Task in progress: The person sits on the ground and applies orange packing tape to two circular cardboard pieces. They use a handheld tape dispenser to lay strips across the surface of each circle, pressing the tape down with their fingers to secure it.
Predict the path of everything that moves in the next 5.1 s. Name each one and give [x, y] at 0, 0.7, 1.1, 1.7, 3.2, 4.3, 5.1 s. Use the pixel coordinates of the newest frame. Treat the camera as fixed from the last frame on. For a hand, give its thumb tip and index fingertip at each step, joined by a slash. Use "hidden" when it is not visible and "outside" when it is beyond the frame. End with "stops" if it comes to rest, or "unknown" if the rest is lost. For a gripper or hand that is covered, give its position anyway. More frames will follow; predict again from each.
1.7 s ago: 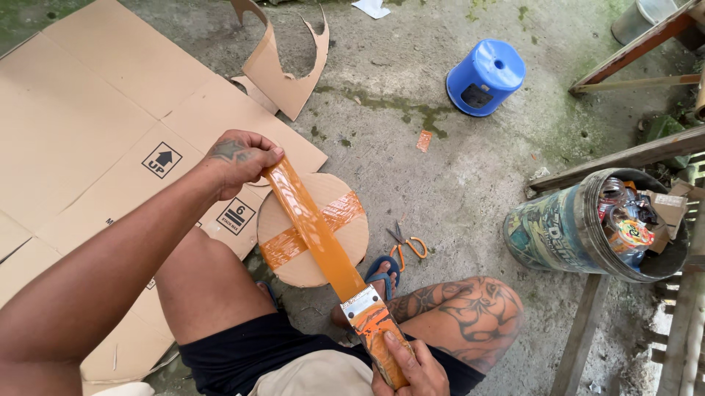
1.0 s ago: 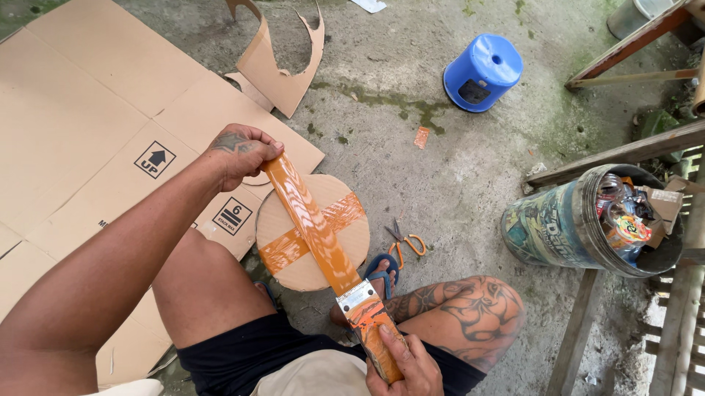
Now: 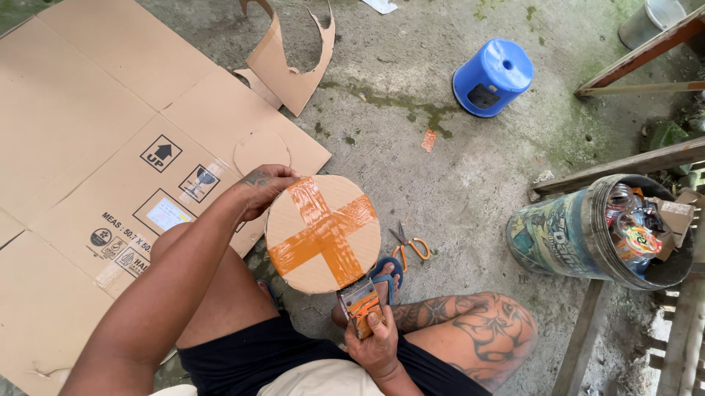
orange handheld tape dispenser: [362, 307] [359, 301] [362, 302] [365, 309] [393, 229] [419, 282] [376, 339]
left hand: [303, 179]/[302, 177] [298, 246]/[307, 210] [327, 287]/[355, 256] [357, 273]/[353, 257] [273, 174]/[293, 160] [301, 269]/[271, 236] [343, 309]/[349, 312]
right hand: [353, 319]/[372, 311] [352, 313]/[370, 307] [352, 316]/[372, 309] [364, 339]/[372, 306] [365, 259]/[400, 226] [408, 305]/[433, 289] [385, 365]/[380, 358]

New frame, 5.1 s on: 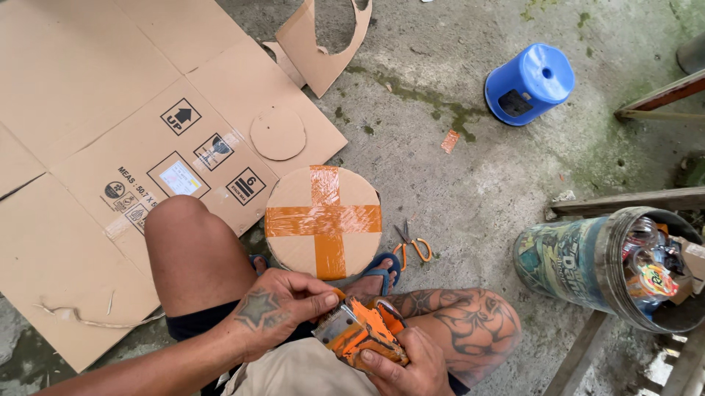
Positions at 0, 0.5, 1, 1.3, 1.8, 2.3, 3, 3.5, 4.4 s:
orange handheld tape dispenser: [361, 332] [369, 317] [367, 307] [369, 307] [368, 307] [369, 310] [368, 297] stops
left hand: [333, 298]/[339, 302] [301, 182]/[299, 189] [292, 143]/[287, 150] [296, 143]/[290, 151] [297, 146]/[291, 154] [299, 152]/[293, 158] [297, 152]/[305, 142] [280, 156]/[302, 167] [335, 297]/[363, 247]
right hand: [366, 359]/[361, 352] [375, 352]/[376, 323] [371, 343]/[375, 309] [369, 343]/[376, 308] [368, 345]/[375, 309] [371, 344]/[376, 312] [361, 313]/[373, 302] [361, 307]/[373, 299] [363, 315]/[371, 303]

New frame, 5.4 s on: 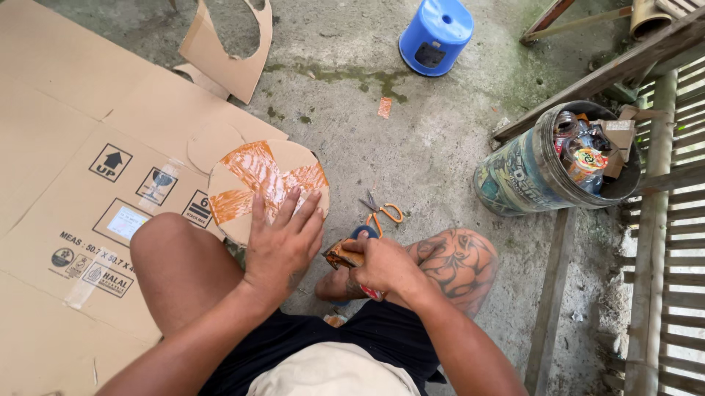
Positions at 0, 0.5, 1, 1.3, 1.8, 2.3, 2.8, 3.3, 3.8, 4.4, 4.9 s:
orange handheld tape dispenser: [348, 260] [366, 267] [364, 292] [355, 297] [341, 285] [336, 268] [336, 267] [340, 270] [338, 261] stops
left hand: [319, 230]/[315, 212] [297, 248]/[304, 221] [323, 297]/[332, 273] [316, 283]/[321, 280] [237, 185]/[238, 192] [215, 135]/[214, 143] [221, 142]/[217, 148] [233, 154]/[235, 162] [213, 140]/[242, 141] [235, 154]/[231, 133] [293, 275]/[314, 202]
right hand: [355, 274]/[344, 244] [380, 293]/[373, 254] [375, 315]/[371, 302] [367, 319]/[356, 310] [362, 317]/[349, 288] [355, 305]/[344, 267] [354, 303]/[343, 265] [346, 298]/[344, 267] [344, 289]/[344, 261] [342, 281]/[342, 255] [343, 281]/[341, 260]

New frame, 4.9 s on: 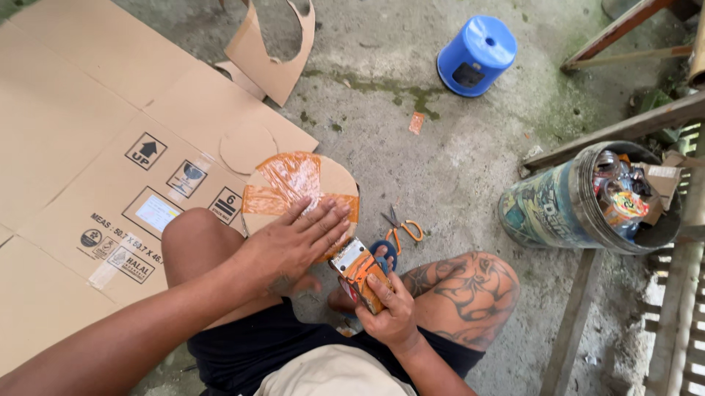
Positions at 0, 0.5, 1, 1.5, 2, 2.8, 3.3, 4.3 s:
orange handheld tape dispenser: [361, 275] [365, 288] [365, 267] [366, 261] [390, 282] [372, 311] [351, 319] [346, 292]
left hand: [316, 289]/[346, 219] [340, 273]/[341, 218] [343, 242]/[340, 213] [326, 253]/[337, 218] [334, 249]/[328, 233] [338, 312]/[342, 292] [322, 282]/[326, 281] [268, 138]/[263, 143]
right hand: [363, 298]/[364, 279] [368, 313]/[366, 286] [378, 293]/[365, 258] [370, 278]/[364, 244] [397, 302]/[397, 262] [376, 331]/[378, 331] [354, 341]/[350, 334] [352, 332]/[353, 295]

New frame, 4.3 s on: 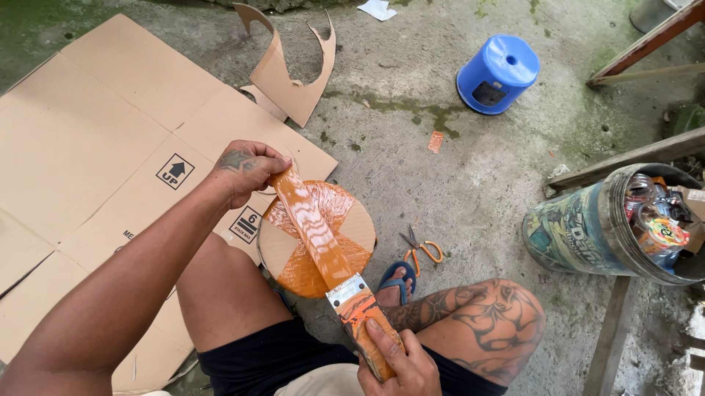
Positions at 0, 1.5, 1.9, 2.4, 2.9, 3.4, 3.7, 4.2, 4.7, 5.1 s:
orange handheld tape dispenser: [363, 318] [368, 315] [367, 310] [365, 308] [366, 317] [370, 322] [385, 301] [414, 237] [436, 264] [407, 355]
round taped cardboard package: [316, 239] [316, 239] [316, 239] [316, 239] [316, 239] [316, 239] [314, 233] [349, 243] stops
left hand: [290, 162]/[285, 168] [288, 182]/[318, 177] [274, 176]/[287, 185] [319, 310]/[357, 250] [323, 302]/[353, 258] [359, 287]/[353, 254] [350, 278]/[350, 253] [338, 307]/[345, 287] [345, 307]/[346, 280] [375, 345]/[387, 311]
right hand: [369, 359]/[371, 321] [366, 341]/[374, 323] [362, 334]/[372, 314] [362, 330]/[371, 311] [365, 338]/[372, 321] [374, 358]/[371, 316] [383, 315]/[383, 283] [402, 253]/[419, 225] [422, 286]/[447, 263] [406, 374]/[424, 374]

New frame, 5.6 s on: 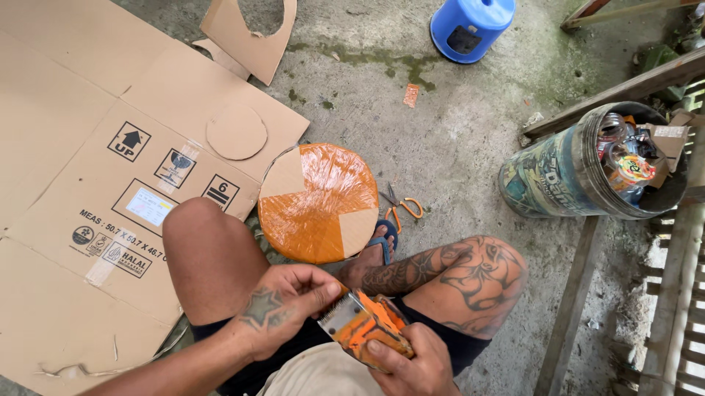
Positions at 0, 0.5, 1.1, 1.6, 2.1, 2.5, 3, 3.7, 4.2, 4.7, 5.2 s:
orange handheld tape dispenser: [366, 327] [358, 307] [376, 298] [371, 296] [364, 285] [363, 281] [365, 288] [368, 284] [405, 285] [383, 310] [364, 296]
left hand: [338, 288]/[344, 294] [321, 225]/[320, 235] [288, 117]/[283, 125] [297, 145]/[294, 153] [277, 135]/[283, 123] [292, 189]/[290, 156] [362, 261]/[358, 231] [352, 249]/[355, 231] [344, 252]/[349, 227] [348, 291]/[357, 272] [319, 230]/[319, 237]
right hand: [373, 354]/[370, 344] [368, 340]/[367, 318] [381, 331]/[384, 302] [373, 323]/[378, 300] [357, 299]/[370, 291] [355, 294]/[368, 287] [359, 305]/[367, 287] [374, 313]/[364, 274] [411, 316]/[419, 270] [392, 330]/[396, 325] [382, 330]/[375, 305]

